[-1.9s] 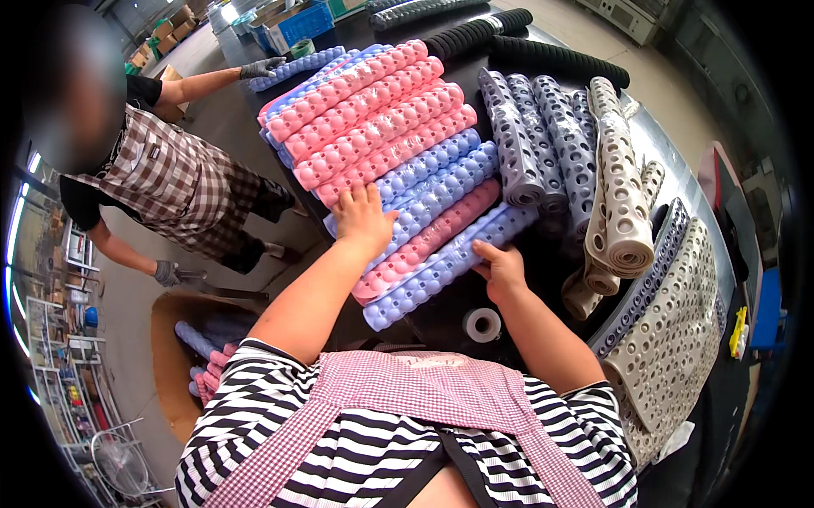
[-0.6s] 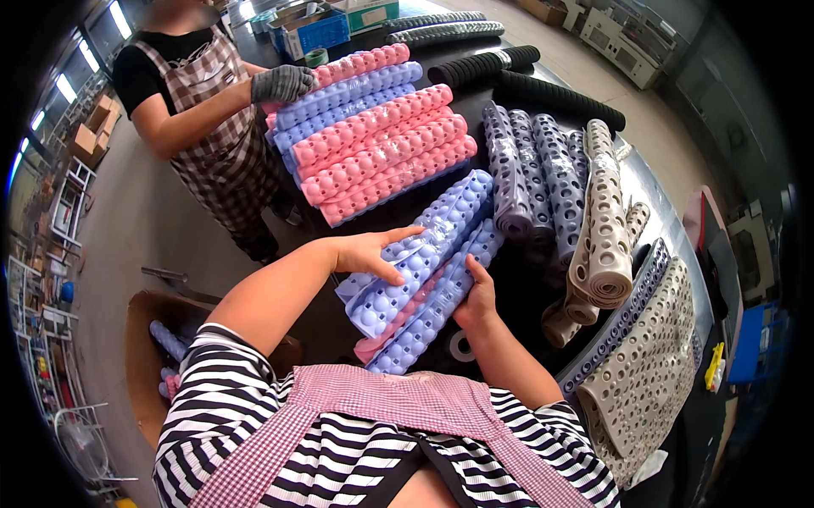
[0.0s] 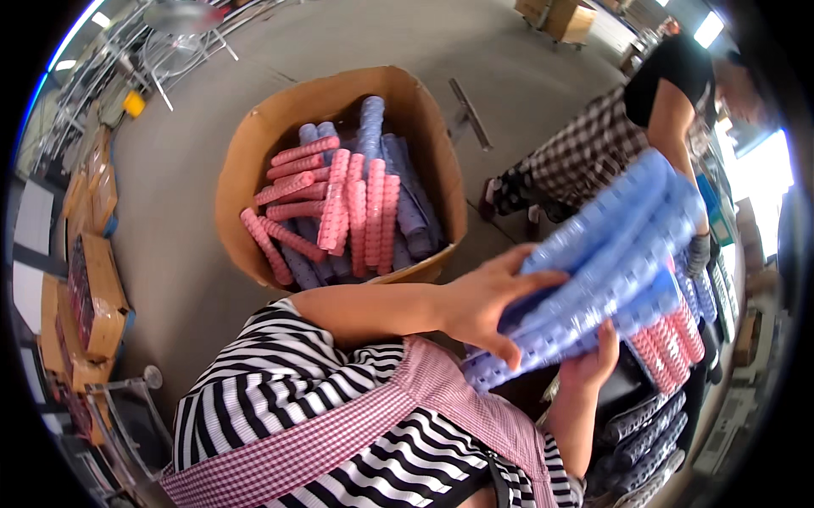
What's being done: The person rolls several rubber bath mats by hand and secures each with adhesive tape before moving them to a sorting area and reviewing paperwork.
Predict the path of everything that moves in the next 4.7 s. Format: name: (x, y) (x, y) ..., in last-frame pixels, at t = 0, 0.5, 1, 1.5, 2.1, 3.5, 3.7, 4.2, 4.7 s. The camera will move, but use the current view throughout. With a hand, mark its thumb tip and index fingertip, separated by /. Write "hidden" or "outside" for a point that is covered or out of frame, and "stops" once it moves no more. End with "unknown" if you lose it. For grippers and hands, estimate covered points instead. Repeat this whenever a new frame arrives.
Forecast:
bunch of blue and pink rolled mats: (598, 269) (372, 170) hidden hidden hidden hidden hidden hidden hidden
bunch of mostly pink rolled mats: (664, 345) (664, 345) (664, 345) (649, 323) (648, 342) (402, 169) (402, 169) hidden hidden
bunch of blue rolled mats: hidden hidden (663, 275) (663, 275) (663, 275) (663, 275) (663, 275) (647, 291) (618, 283)
left hand: (517, 371)/(565, 281) (374, 182)/(360, 162) (527, 292)/(542, 276) (676, 294)/(662, 289) (675, 331)/(666, 315) (367, 183)/(350, 165) (405, 264)/(405, 250) (647, 273)/(656, 262) (652, 280)/(643, 271)
right hand: (607, 329)/(596, 300) (402, 215)/(418, 193) (601, 381)/(596, 373) (649, 358)/(631, 348) (650, 382)/(640, 354) (464, 202)/(463, 190) (515, 307)/(511, 291) (631, 356)/(622, 374) (648, 316)/(643, 315)

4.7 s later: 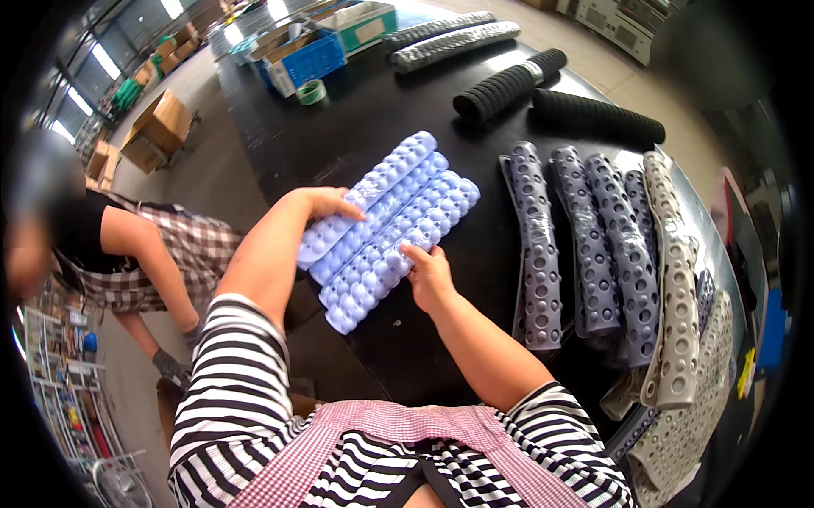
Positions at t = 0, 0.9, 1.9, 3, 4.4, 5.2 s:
bunch of blue rolled mats: (388, 229) (246, 375) (230, 407) (230, 407) hidden hidden
beige perforated bath mat: (687, 419) (687, 419) (687, 419) (687, 419) (681, 451) (713, 455)
left hand: (373, 215)/(371, 204) (232, 466)/(221, 438) (361, 439)/(360, 408) (512, 495)/(519, 466) (628, 448)/(657, 436) unknown
right hand: (414, 245)/(419, 236) (215, 415)/(213, 387) (626, 422)/(641, 386) (659, 434)/(676, 433) (664, 498)/(666, 494) unknown

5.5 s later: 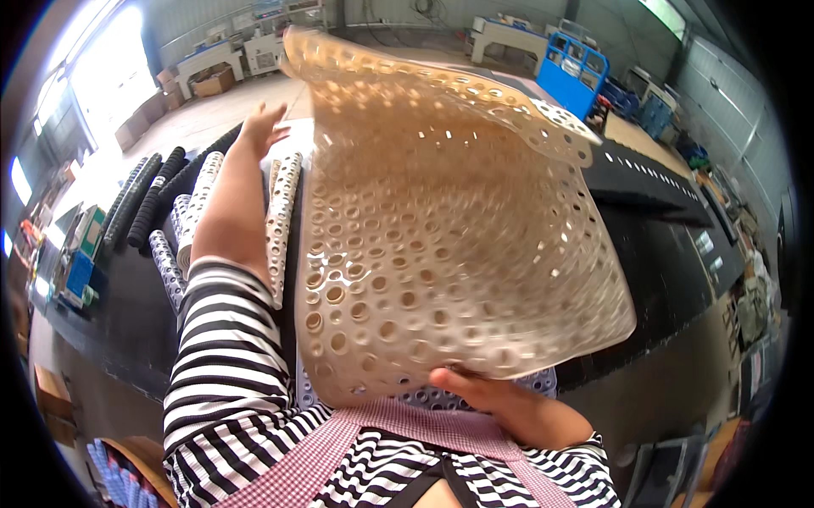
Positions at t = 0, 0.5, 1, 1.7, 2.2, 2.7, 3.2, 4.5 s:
beige perforated bath mat: (452, 241) (450, 296) (439, 296) (416, 314) (404, 269) (404, 267) (405, 299) (393, 318)
roll of clear tape: (221, 360) (221, 360) (221, 360) (221, 360) (221, 360) (221, 360) (221, 360) (544, 346)
left hand: (286, 106)/(270, 107) (340, 294)/(335, 284) (328, 244)/(320, 222) (309, 370)/(301, 354) (308, 377)/(299, 363) (308, 378)/(297, 363) (311, 386)/(286, 365) (419, 402)/(412, 354)
right hand: (440, 375)/(432, 340) (564, 353)/(562, 351) (571, 296)/(577, 297) (509, 256)/(512, 255) (494, 140)/(474, 141) (486, 263)/(494, 234) (523, 341)/(540, 316) (556, 351)/(560, 328)

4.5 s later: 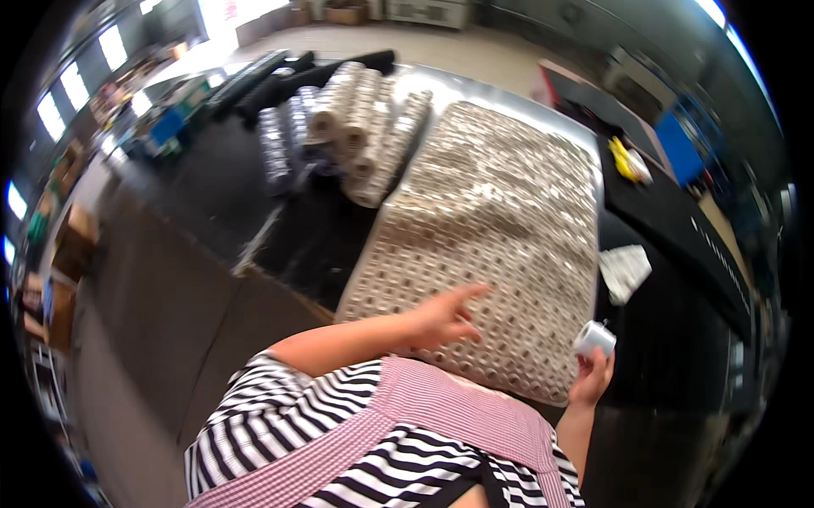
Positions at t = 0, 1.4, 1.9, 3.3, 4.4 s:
beige perforated bath mat: (490, 248) (514, 268) (521, 266) (532, 264) (520, 269)
roll of clear tape: (594, 340) (622, 376) stops
left hand: (475, 335)/(489, 289) (371, 294)/(372, 269) (365, 285)/(353, 264) (414, 200)/(432, 198) (357, 308)/(362, 308)
right hand: (597, 355)/(607, 340) (565, 369)/(587, 352) (572, 361)/(585, 353) (579, 359)/(579, 352) (586, 394)/(577, 392)

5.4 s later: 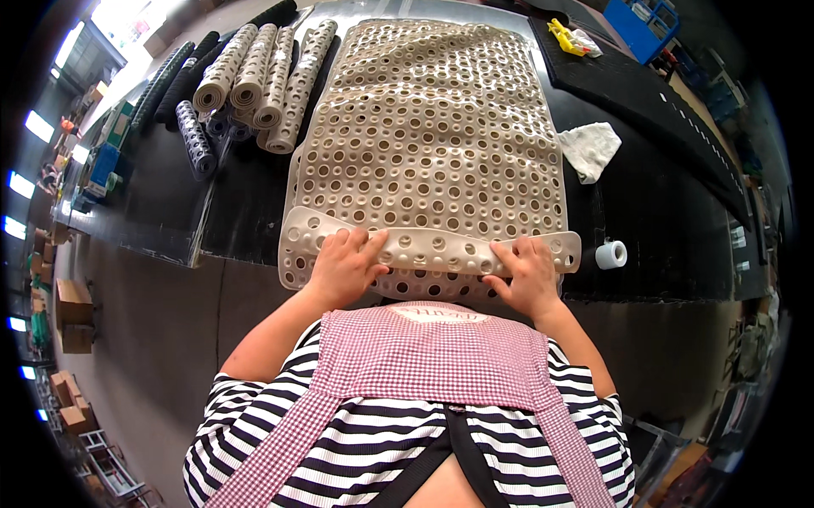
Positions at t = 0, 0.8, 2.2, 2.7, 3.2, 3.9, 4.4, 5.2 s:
beige perforated bath mat: (430, 159) (425, 181) (414, 147) (419, 154) (419, 157) (421, 141) (431, 124) (433, 109)
left hand: (383, 269)/(385, 233) (363, 294)/(376, 279) (356, 266)/(336, 264) (355, 251)/(338, 241) (356, 261)/(352, 239) (366, 235)/(363, 215) (401, 140)/(382, 101) (393, 146)/(388, 123)
right hand: (492, 280)/(497, 241) (502, 303)/(498, 289) (508, 280)/(540, 281) (505, 254)/(538, 243) (517, 276)/(528, 263) (533, 239)/(541, 227) (516, 159)/(531, 131) (498, 153)/(518, 139)

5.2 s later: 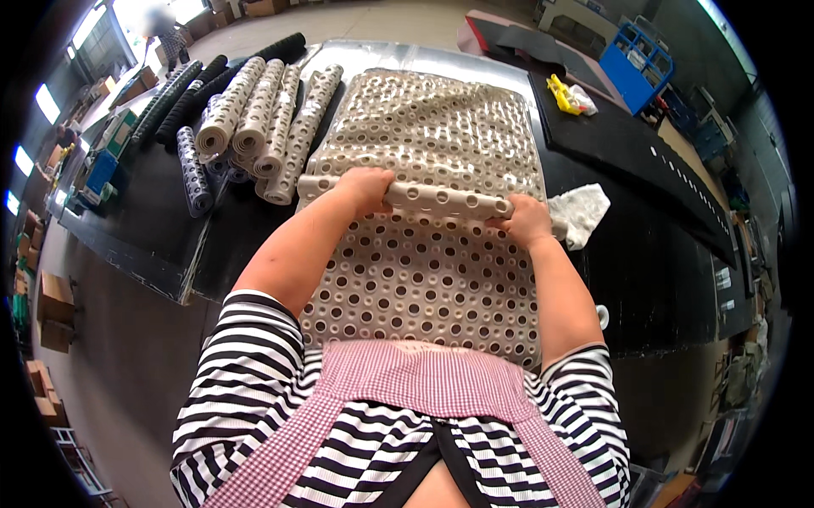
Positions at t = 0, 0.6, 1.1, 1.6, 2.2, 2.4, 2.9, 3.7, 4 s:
beige perforated bath mat: (430, 178) (404, 277) (416, 249) (426, 211) (438, 194) (428, 261) (413, 260) (428, 239) (420, 302)
left hand: (388, 213)/(385, 188) (368, 320)/(374, 292) (396, 248)/(400, 236) (432, 201)/(424, 170) (411, 214)/(415, 178) (399, 287)/(399, 248) (436, 290)/(437, 250) (412, 262)/(425, 222) (395, 327)/(409, 279)
right hand: (489, 224)/(510, 209) (481, 339)/(502, 318) (484, 285)/(496, 258) (471, 230)/(482, 210) (472, 202)/(469, 188) (467, 282)/(466, 254) (458, 262)/(473, 231) (463, 259)/(464, 226) (444, 328)/(449, 290)

